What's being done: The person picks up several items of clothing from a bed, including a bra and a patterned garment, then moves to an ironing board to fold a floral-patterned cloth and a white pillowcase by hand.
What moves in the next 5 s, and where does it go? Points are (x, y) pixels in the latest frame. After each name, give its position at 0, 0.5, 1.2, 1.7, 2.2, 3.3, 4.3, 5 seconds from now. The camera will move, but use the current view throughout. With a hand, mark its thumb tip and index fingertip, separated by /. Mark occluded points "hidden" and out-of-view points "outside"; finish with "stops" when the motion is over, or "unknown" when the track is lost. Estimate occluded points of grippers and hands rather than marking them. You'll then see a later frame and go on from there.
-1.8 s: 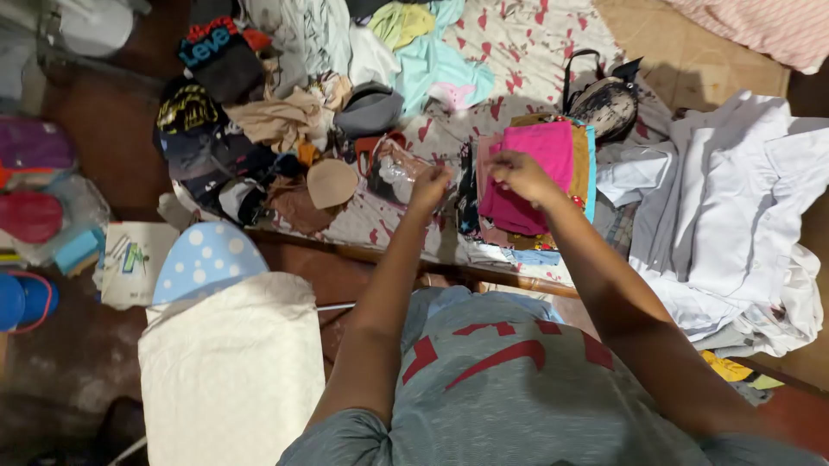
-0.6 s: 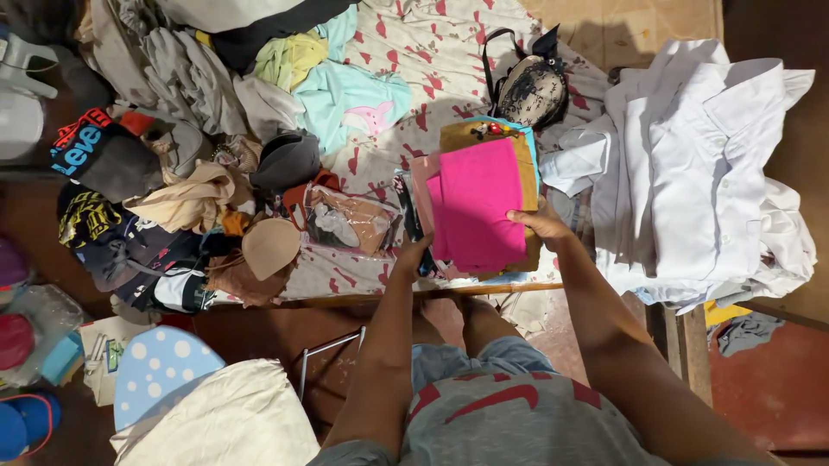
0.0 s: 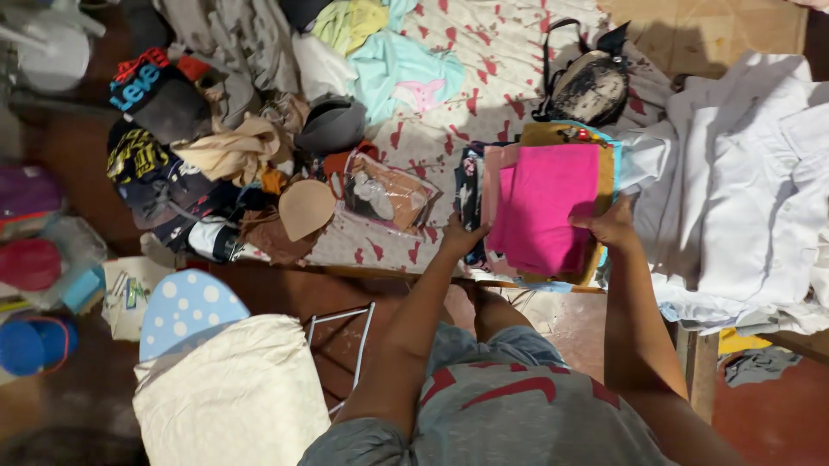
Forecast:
clear plastic pouch of garments: (387, 195) (392, 192) (435, 136) (472, 5) (487, 5) outside stops
gray lace bra: (332, 126) (332, 126) (332, 126) (332, 126) (332, 126) (331, 121) (369, 47) (383, 42)
left hand: (489, 229)/(454, 215) (376, 210)/(379, 223) (408, 162)/(406, 155) (451, 51)/(451, 41) (459, 53)/(438, 37) (319, 127)/(315, 107) outside outside
right hand: (569, 216)/(596, 189) (406, 193)/(415, 167) (435, 152)/(447, 127) (480, 29)/(498, 13) (493, 50)/(518, 37) (339, 132)/(338, 102) (464, 114)/(469, 105) (512, 86)/(505, 94)

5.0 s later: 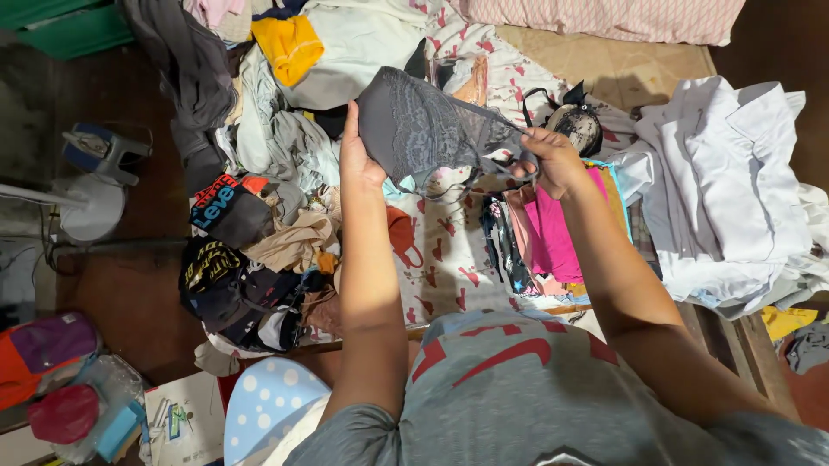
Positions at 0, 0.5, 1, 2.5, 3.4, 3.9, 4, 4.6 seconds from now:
gray lace bra: (421, 127) (413, 130) (420, 132) (548, 146) (593, 109) (566, 144) (567, 140) (564, 134)
left hand: (350, 101)/(382, 96) (356, 102)/(364, 97) (357, 105)/(365, 100) (549, 195)/(558, 190) (592, 126)/(581, 107) (558, 154)/(526, 150) (561, 148)/(529, 143) (562, 142)/(534, 131)
right hand: (526, 134)/(522, 141) (505, 180)/(507, 160) (532, 147)/(527, 156) (574, 160)/(564, 157) (596, 113)/(617, 91) (574, 142)/(593, 123) (573, 138)/(589, 117) (568, 135)/(588, 118)

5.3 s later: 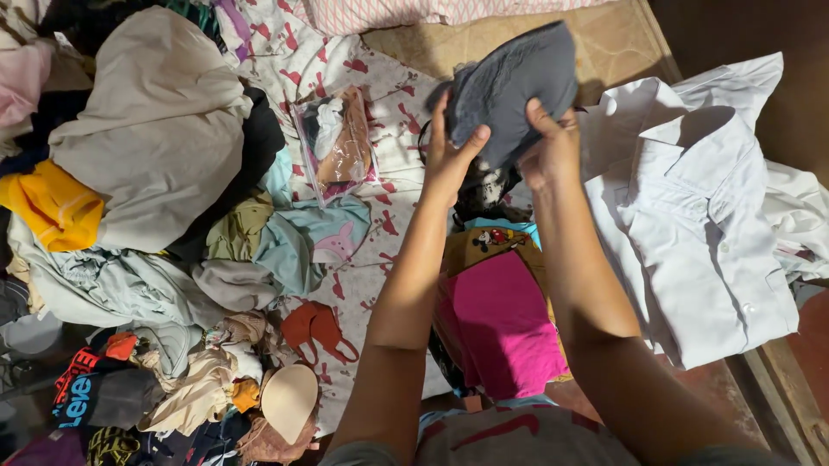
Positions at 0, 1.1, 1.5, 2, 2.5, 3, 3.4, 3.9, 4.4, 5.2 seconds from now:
gray lace bra: (512, 91) (487, 157) (480, 174) (480, 172) (487, 176) (497, 181) stops
rust-orange face mask: (312, 328) (312, 328) (312, 328) (312, 328) (312, 328) (312, 328) (312, 328) (312, 320) (277, 353) (329, 314)
left hand: (487, 126)/(449, 93) (483, 172)/(468, 153) (482, 190)/(468, 178) (480, 189)/(466, 172) (486, 198)/(458, 170) (469, 218)/(427, 188) (389, 298)/(364, 282) (321, 380)/(312, 379) (258, 350)/(247, 336) (316, 311)/(310, 298)
right hand: (529, 103)/(539, 88) (495, 160)/(499, 123) (494, 178)/(497, 141) (491, 178)/(502, 134) (498, 179)/(524, 132) (489, 205)/(507, 140) (393, 279)/(384, 241) (348, 331)/(341, 317) (298, 335)/(284, 336) (338, 314)/(340, 299)

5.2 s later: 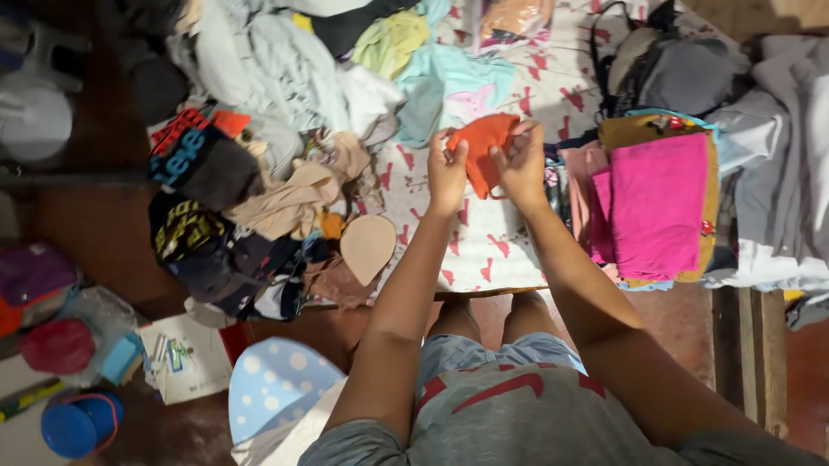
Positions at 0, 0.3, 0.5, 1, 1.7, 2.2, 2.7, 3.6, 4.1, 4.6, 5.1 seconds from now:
rust-orange face mask: (484, 145) (551, 88) (569, 81) (568, 72) (580, 72) stops
beige teardrop bra pad: (368, 246) (368, 246) (368, 246) (368, 246) (373, 237) (422, 207) (431, 197) hidden hidden (429, 202) (429, 202)
cream lace bra: (290, 202) (290, 202) (290, 202) (290, 202) (290, 202) (290, 202) (297, 192) (441, 179) (463, 173) (511, 159) (587, 146)
left hand: (468, 140)/(461, 128) (530, 118)/(535, 97) (547, 109)/(553, 84) (540, 129)/(529, 104) (369, 259)/(355, 245) (368, 239)/(359, 228) (299, 209)/(294, 199) (414, 239)/(396, 208) (410, 154)/(419, 170) (504, 155)/(494, 121) (553, 122)/(548, 99)
right hand: (492, 149)/(504, 132) (563, 100)/(560, 87) (583, 93)/(580, 80) (563, 102)/(576, 75) (405, 247)/(399, 229) (437, 208)/(434, 195) (391, 206)/(395, 170) (460, 165)/(451, 137) (559, 140)/(566, 102) (548, 148)/(538, 133) (637, 78)/(633, 92)

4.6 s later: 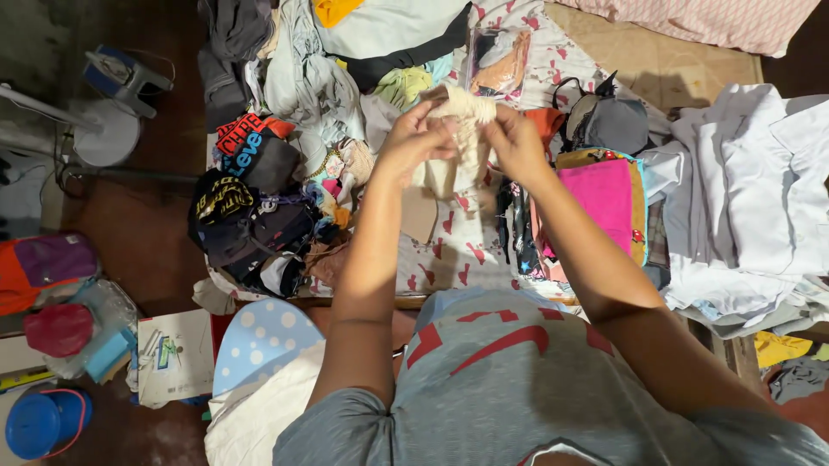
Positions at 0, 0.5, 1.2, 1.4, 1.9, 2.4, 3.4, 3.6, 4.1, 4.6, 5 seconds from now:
cream lace bra: (460, 136) (502, 121) (479, 82) (488, 89) (507, 153) (517, 147) (529, 136) (541, 118) (562, 75) (566, 80) (569, 77)
left hand: (451, 124)/(451, 111) (478, 101)/(479, 92) (459, 79)/(450, 64) (455, 109)/(454, 97) (473, 175)/(494, 171) (503, 162)/(491, 140) (523, 150)/(512, 148) (530, 133)/(522, 126) (551, 93)/(541, 91) (555, 107)/(527, 100) (470, 169)/(462, 165)
right hand: (480, 125)/(476, 117) (516, 69)/(522, 84) (466, 167)/(496, 119) (497, 145)/(501, 124) (549, 113)/(517, 111) (572, 125)/(541, 122) (551, 141)/(559, 129) (561, 121)/(573, 103) (586, 76)/(600, 59) (586, 74)/(610, 49) (488, 99)/(493, 86)

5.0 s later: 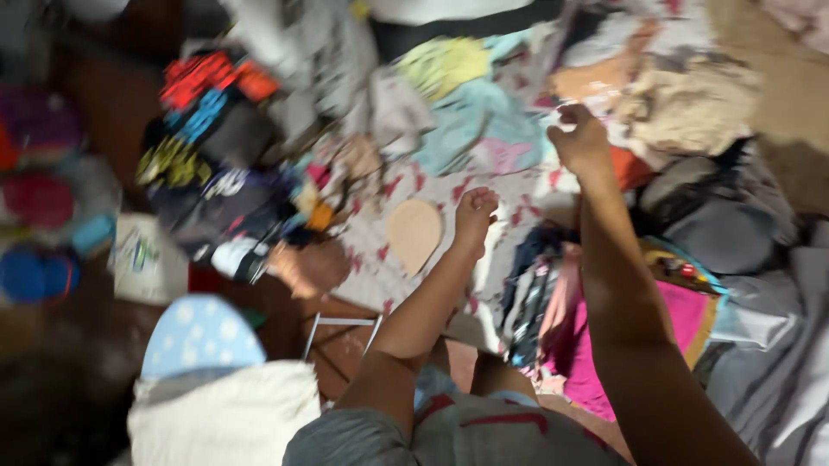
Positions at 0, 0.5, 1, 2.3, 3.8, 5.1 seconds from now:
beige striped bra: (356, 162) (356, 162) (357, 156) (518, 277) (511, 345) (512, 173)
left hand: (494, 203)/(487, 191) (349, 211)/(336, 200) (347, 204)/(335, 182) (488, 256)/(481, 252) (449, 313)/(528, 308) (422, 190)/(461, 176)
right hand: (552, 126)/(567, 104) (385, 183)/(389, 161) (373, 158)/(384, 153) (585, 284)/(564, 272) (592, 309)/(578, 296) (565, 265)/(596, 231)

